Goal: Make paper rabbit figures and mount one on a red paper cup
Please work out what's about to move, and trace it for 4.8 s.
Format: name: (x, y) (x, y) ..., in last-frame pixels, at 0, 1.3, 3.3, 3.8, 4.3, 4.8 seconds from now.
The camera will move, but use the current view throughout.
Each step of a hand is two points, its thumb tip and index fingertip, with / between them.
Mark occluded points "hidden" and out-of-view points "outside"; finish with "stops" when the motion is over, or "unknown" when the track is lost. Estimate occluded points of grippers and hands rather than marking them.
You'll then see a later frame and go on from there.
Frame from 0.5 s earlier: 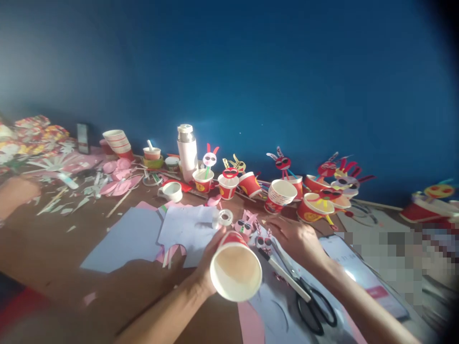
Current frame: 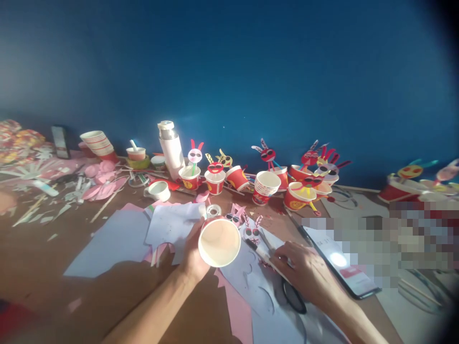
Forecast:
red paper cup: (219, 243) (215, 245) hidden (232, 249) stops
black-handled scissors: (286, 282) (285, 271) (258, 262) (270, 284) (263, 282) (257, 283)
white marker with black cap: (263, 255) (250, 277) stops
right hand: (274, 255)/(278, 263) (294, 279)/(291, 269) (279, 284)/(271, 290) (271, 287)/(257, 283) (263, 285)/(244, 269) (266, 285)/(244, 270)

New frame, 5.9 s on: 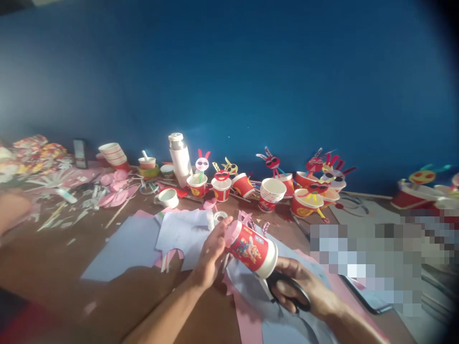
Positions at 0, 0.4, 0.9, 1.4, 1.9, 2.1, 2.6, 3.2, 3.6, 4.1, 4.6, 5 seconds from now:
red paper cup: (253, 250) (253, 262) (244, 247) (235, 249) (240, 254) (245, 257) (261, 271) (266, 264) (267, 264) (268, 267) (268, 271) (268, 261)
black-handled scissors: (281, 285) (279, 293) (272, 289) (298, 257) (289, 265) (273, 239) stops
round pink paper piece: (233, 233) (232, 244) (227, 239) (236, 250) (240, 255) (233, 244) (252, 263) (256, 260) (257, 260) (259, 264) (256, 268) (243, 244)
left hand: (221, 236)/(230, 220) (236, 262)/(236, 233) (235, 254)/(229, 229) (249, 272)/(232, 230) (252, 277)/(239, 232) (239, 262)/(233, 228) (256, 288)/(250, 241) (247, 264)/(249, 261) (249, 267)/(254, 258) (255, 277)/(257, 265) (252, 278)/(251, 277) (233, 254)/(234, 256)
right hand: (275, 280)/(258, 278) (272, 299)/(267, 299) (272, 296)/(263, 290) (306, 262)/(292, 247) (304, 270)/(295, 263) (301, 262)/(295, 254) (258, 291)/(259, 248) (268, 275)/(264, 245) (269, 275)/(264, 246) (270, 274)/(265, 246) (273, 278)/(264, 245) (267, 276)/(267, 242)

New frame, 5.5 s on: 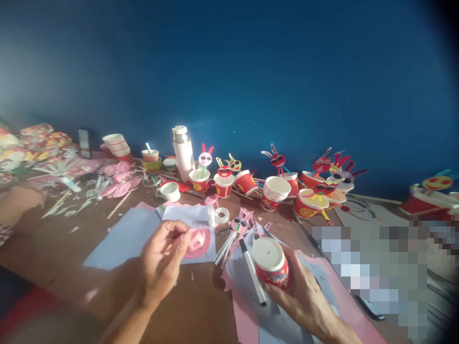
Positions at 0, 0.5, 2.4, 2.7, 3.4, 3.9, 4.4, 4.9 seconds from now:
red paper cup: (271, 262) (268, 264) (267, 272) (268, 260) (266, 260) (240, 246) (240, 234) (196, 221)
round pink paper piece: (196, 242) (182, 214) (211, 199) stops
left hand: (190, 231)/(186, 233) (178, 216)/(180, 208) unknown
right hand: (268, 282)/(272, 248) (264, 282)/(268, 250) (265, 287)/(265, 256) (267, 284)/(267, 254) (277, 278)/(272, 242) (280, 267)/(275, 250) (280, 261)/(274, 258) (277, 266)/(274, 275)

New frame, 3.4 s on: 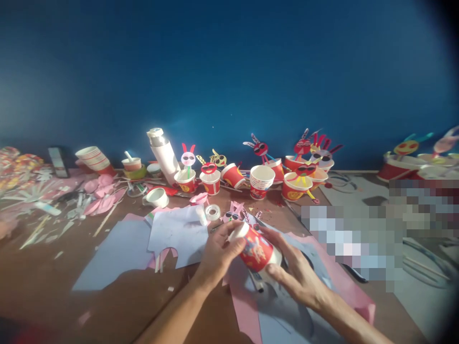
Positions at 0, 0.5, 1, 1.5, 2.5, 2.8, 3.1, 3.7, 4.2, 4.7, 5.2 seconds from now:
red paper cup: (255, 249) (229, 240) (228, 229) (181, 225) (162, 208) (149, 214) (144, 221) (150, 218) (146, 223) (148, 222) (158, 222)
pink paper rabbit on a straw: (232, 215) (232, 215) (232, 215) (232, 215) (232, 215) (232, 215) (232, 215) (232, 215) (231, 218) (228, 214) (234, 195)
left hand: (245, 237)/(243, 224) (218, 222)/(224, 226) (210, 221)/(217, 215) (191, 216)/(196, 210) (156, 197)/(173, 184) (162, 203)/(168, 198) (168, 203)/(170, 203) (160, 203)/(169, 197) (157, 204)/(166, 198) (159, 204)/(168, 200) (168, 208)/(174, 195)
right hand: (266, 265)/(260, 231) (270, 254)/(265, 238) (271, 248)/(265, 246) (268, 253)/(267, 262) (253, 266)/(256, 268) (259, 256)/(264, 262) (277, 238)/(276, 242) (247, 241)/(250, 252) (223, 232)/(233, 238) (230, 230)/(234, 225) (236, 214)/(239, 219)

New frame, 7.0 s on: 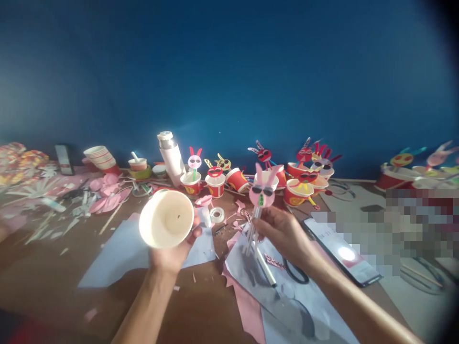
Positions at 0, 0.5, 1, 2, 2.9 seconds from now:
red paper cup: (168, 219) (207, 252) (242, 264) (226, 248) (225, 250)
black-handled scissors: (291, 266) (291, 266) (291, 266) (284, 246) (296, 266)
pink paper rabbit on a straw: (263, 192) (232, 219) stops
left hand: (171, 213)/(181, 203) (204, 246)/(211, 244) (224, 260)/(226, 252) (217, 236)/(223, 247) (214, 238)/(215, 249)
right hand: (255, 221)/(254, 224) (266, 232)/(264, 234) (240, 290)/(250, 230) (281, 251)/(275, 243) (299, 268)/(286, 254)

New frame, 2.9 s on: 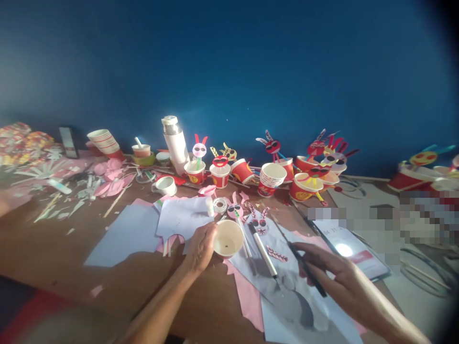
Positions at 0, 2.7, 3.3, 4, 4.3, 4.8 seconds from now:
black-handled scissors: (301, 260) (239, 257) (236, 263) (244, 256) (237, 255) (241, 261)
left hand: (217, 227)/(218, 238) (214, 224)/(221, 235) (210, 222)/(221, 231) (211, 221)/(217, 231) (209, 221)/(217, 226) (215, 224)/(226, 222)
right hand: (304, 261)/(290, 247) (270, 296)/(252, 308) (252, 282)/(246, 298) (250, 253)/(234, 250) (244, 248)/(238, 257) (258, 272)/(250, 278)

